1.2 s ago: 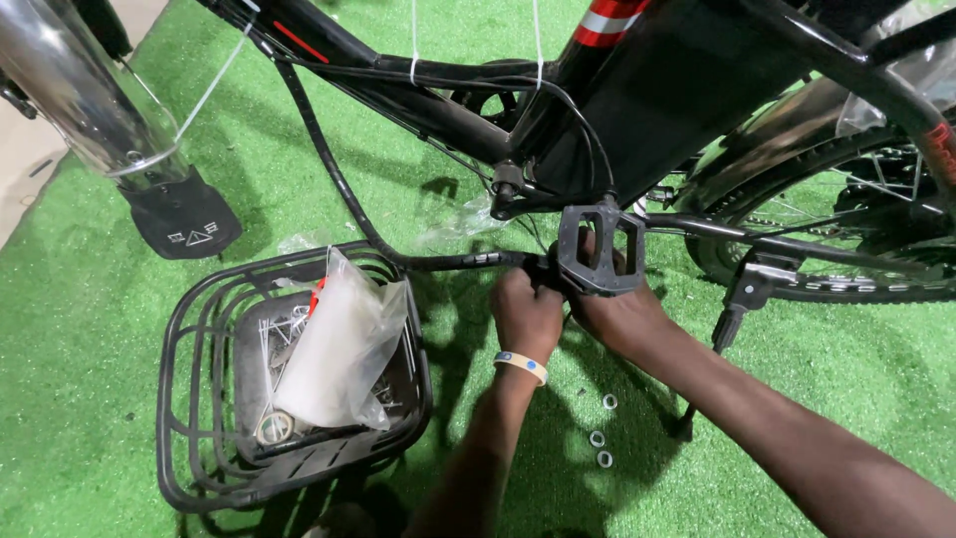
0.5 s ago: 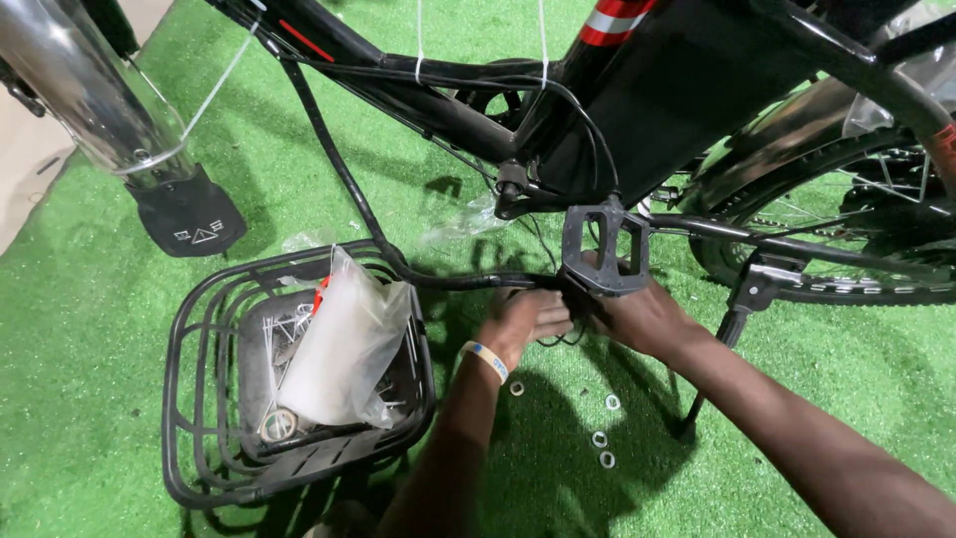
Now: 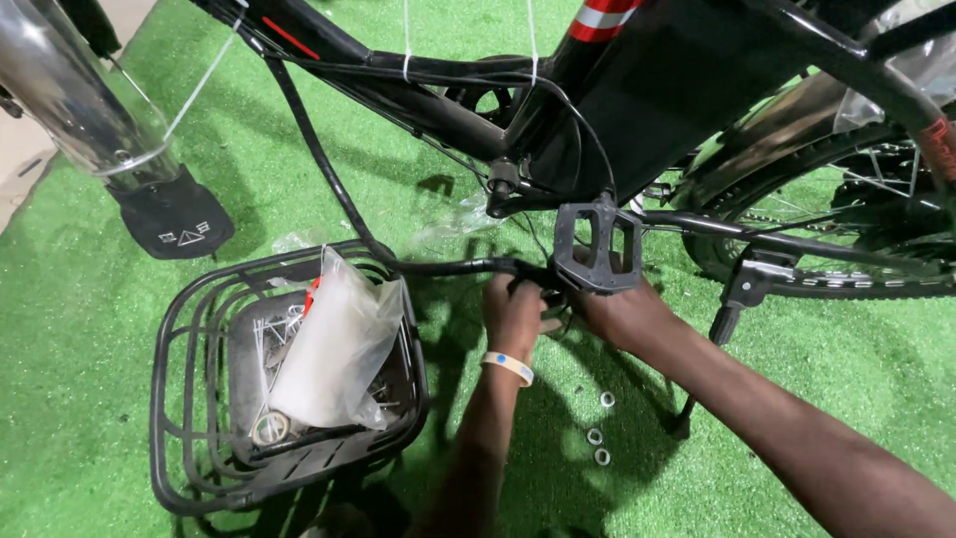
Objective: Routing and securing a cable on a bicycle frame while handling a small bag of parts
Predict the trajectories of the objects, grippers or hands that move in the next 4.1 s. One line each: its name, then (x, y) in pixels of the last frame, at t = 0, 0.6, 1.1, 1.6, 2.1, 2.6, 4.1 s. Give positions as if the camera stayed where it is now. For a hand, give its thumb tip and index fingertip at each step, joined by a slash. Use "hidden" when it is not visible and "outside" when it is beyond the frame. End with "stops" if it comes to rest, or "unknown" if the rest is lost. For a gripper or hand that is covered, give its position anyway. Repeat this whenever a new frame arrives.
left hand: (544, 284)/(540, 279) (546, 278)/(550, 286) (552, 280)/(550, 287) (546, 269)/(531, 264) (539, 274)/(531, 262) (545, 280)/(556, 275) (540, 283)/(544, 304)
right hand: (572, 304)/(563, 287) (558, 298)/(548, 274) (578, 298)/(579, 280) (569, 281)/(580, 269) (572, 300)/(589, 297) (557, 296)/(553, 281) (566, 298)/(557, 271)

